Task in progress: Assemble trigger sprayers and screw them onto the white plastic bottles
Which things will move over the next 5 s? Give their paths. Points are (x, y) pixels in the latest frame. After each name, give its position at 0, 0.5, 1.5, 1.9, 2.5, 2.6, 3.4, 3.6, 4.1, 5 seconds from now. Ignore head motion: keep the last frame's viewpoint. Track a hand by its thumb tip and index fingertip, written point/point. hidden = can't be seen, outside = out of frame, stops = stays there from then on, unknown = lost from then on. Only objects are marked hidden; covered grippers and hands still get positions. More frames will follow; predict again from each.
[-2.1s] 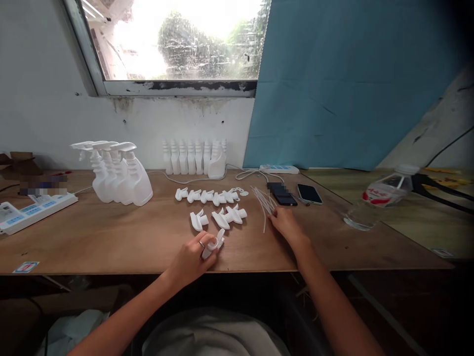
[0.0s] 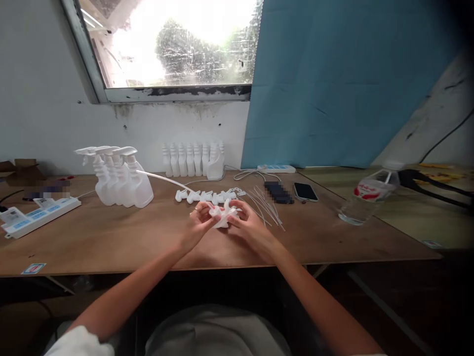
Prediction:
white trigger sprayer head: (224, 213) (296, 196) (271, 188) (207, 180) (212, 176) (213, 176) (209, 179) (209, 176) (212, 183) (129, 155)
thin plastic dip tube: (172, 181) (263, 161) (244, 195) hidden hidden hidden hidden hidden hidden hidden
white plastic bottle: (215, 165) (217, 166) (224, 204) (220, 220) (217, 222) (217, 223) (212, 225) (212, 224) (213, 227) (147, 190)
left hand: (220, 218)/(213, 213) (222, 158)/(212, 149) (226, 212)/(227, 190) (222, 213)/(191, 182) (220, 211)/(196, 183) (220, 212)/(196, 184) (219, 212)/(192, 184) (218, 212)/(191, 184) (220, 216)/(186, 184) (149, 181)/(137, 179)
right hand: (227, 218)/(228, 204) (294, 196)/(297, 195) (261, 200)/(268, 182) (206, 191)/(210, 181) (217, 193)/(213, 187) (213, 196)/(216, 181) (207, 193)/(204, 189) (205, 195)/(203, 191) (203, 203)/(204, 199) (272, 178)/(274, 173)

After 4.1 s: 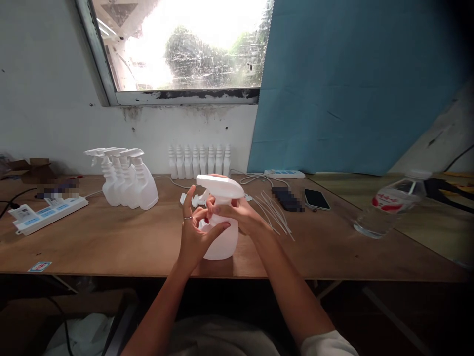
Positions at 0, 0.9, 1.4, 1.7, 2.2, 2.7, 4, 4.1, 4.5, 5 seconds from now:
white trigger sprayer head: (221, 188) (137, 156) (147, 155) stops
white plastic bottle: (221, 234) (153, 191) (157, 189) stops
white trigger sprayer head: (203, 224) (203, 224) (203, 224) (203, 224) (204, 223) (206, 217) (206, 215) (206, 214) (207, 216) (204, 209)
left hand: (228, 222)/(193, 186) (155, 182)/(144, 179) (151, 181)/(137, 178) (120, 172)/(114, 169) (216, 224)/(213, 214) (213, 219)/(214, 213) (214, 222)/(213, 218) (213, 218)/(212, 216) (214, 220)/(214, 218) (212, 213)/(211, 210)
right hand: (210, 208)/(211, 203) (284, 183)/(286, 178) (261, 193)/(263, 193) (211, 201)/(212, 198) (252, 196)/(249, 198) (245, 203)/(245, 206) (216, 220)/(207, 221) (217, 216)/(207, 215) (217, 218)/(201, 217) (228, 229)/(225, 223)

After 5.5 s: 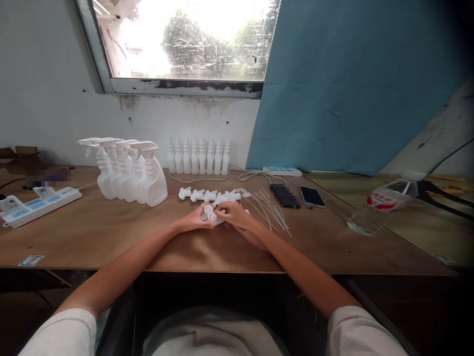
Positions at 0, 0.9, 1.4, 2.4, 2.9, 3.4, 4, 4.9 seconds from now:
right hand: (216, 213)/(217, 217) (243, 185)/(240, 186) (213, 221)/(207, 222) (209, 215)/(208, 217) (216, 211)/(207, 218) (207, 216)/(199, 209) (255, 207)/(257, 208) (212, 171)/(214, 189)

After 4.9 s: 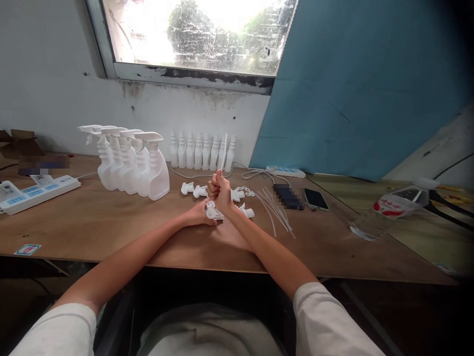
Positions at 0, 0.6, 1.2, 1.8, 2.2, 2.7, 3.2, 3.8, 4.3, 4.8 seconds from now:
thin plastic dip tube: (224, 166) (217, 166) (211, 168) (215, 170) (217, 170) (218, 170) (219, 162) (218, 163) (219, 165) (212, 163)
thin plastic dip tube: hidden hidden hidden hidden hidden (265, 183) (226, 165) (225, 167) (221, 171) (214, 171)
left hand: (217, 223)/(216, 203) (218, 223)/(215, 207) (217, 223)/(217, 207) (218, 224)/(216, 208) (220, 225)/(217, 208) (219, 223)/(215, 208) (219, 222)/(218, 205) (219, 221)/(217, 205) (219, 222)/(218, 213) (217, 219)/(213, 211)
right hand: (221, 167)/(221, 185) (216, 171)/(216, 188) (212, 170)/(216, 189) (242, 186)/(242, 187) (264, 205)/(264, 201) (259, 176)/(258, 175) (220, 169)/(220, 186) (217, 173)/(221, 191) (212, 177)/(214, 194) (206, 182)/(212, 198)

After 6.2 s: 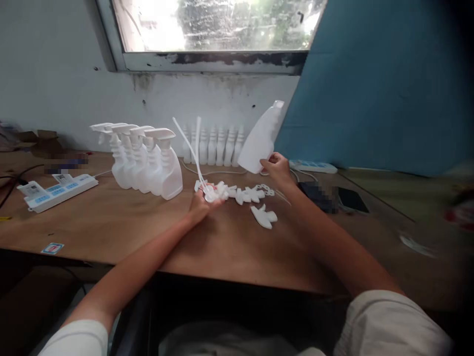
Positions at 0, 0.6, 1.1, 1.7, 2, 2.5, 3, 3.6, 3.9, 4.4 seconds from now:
white trigger sprayer head: (210, 190) (212, 191) (267, 244) (218, 202) (206, 209) (207, 216) (217, 230) stops
white trigger sprayer head: (216, 195) (210, 188) (232, 226) (302, 205) hidden outside (254, 151) (251, 150) (251, 151) (255, 152)
thin plastic dip tube: (198, 151) (177, 155) (265, 349) (260, 282) (236, 248) (239, 249) (258, 272) stops
thin plastic dip tube: (192, 150) (168, 158) (243, 317) (338, 331) (334, 143) (274, 115) hidden hidden hidden hidden
white plastic bottle: (260, 141) (240, 199) (249, 201) (249, 201) (249, 201) (249, 201) (248, 203) (249, 202) (253, 206) (252, 210)
left hand: (223, 200)/(214, 190) (218, 190)/(206, 182) (236, 224)/(230, 218) (213, 206)/(203, 193) (201, 210)/(203, 204) (196, 221)/(205, 206) (252, 181)/(251, 169) (250, 184)/(247, 171) (251, 157)/(241, 139) (257, 149)/(251, 145)
right hand: (259, 162)/(262, 160) (253, 218)/(257, 203) (240, 222)/(229, 251) (308, 210)/(286, 221) unknown

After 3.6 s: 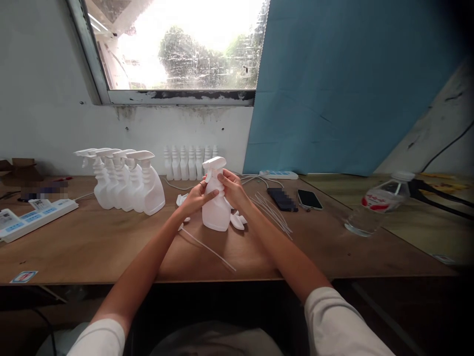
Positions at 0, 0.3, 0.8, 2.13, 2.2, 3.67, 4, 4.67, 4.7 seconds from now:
white trigger sprayer head: (215, 165) (213, 166) (216, 166) (219, 168) (219, 167) (56, 167) (72, 179) (218, 186) (222, 186)
white plastic bottle: (216, 206) (215, 208) (215, 211) (220, 210) (219, 210) (86, 207) (84, 216) (203, 222) (205, 222)
left hand: (218, 192)/(217, 182) (211, 171)/(206, 158) (216, 164)/(214, 161) (220, 165)/(217, 164) (219, 167)/(215, 159) (57, 178)/(63, 176) (73, 185)/(77, 190) (217, 219)/(213, 194) (218, 223)/(212, 193)
right hand: (220, 175)/(216, 175) (214, 179)/(219, 176) (213, 182)/(214, 177) (218, 179)/(220, 181) (219, 178)/(221, 179) (194, 221)/(195, 223) (195, 218)/(198, 223) (210, 195)/(205, 194) (213, 194)/(209, 193)

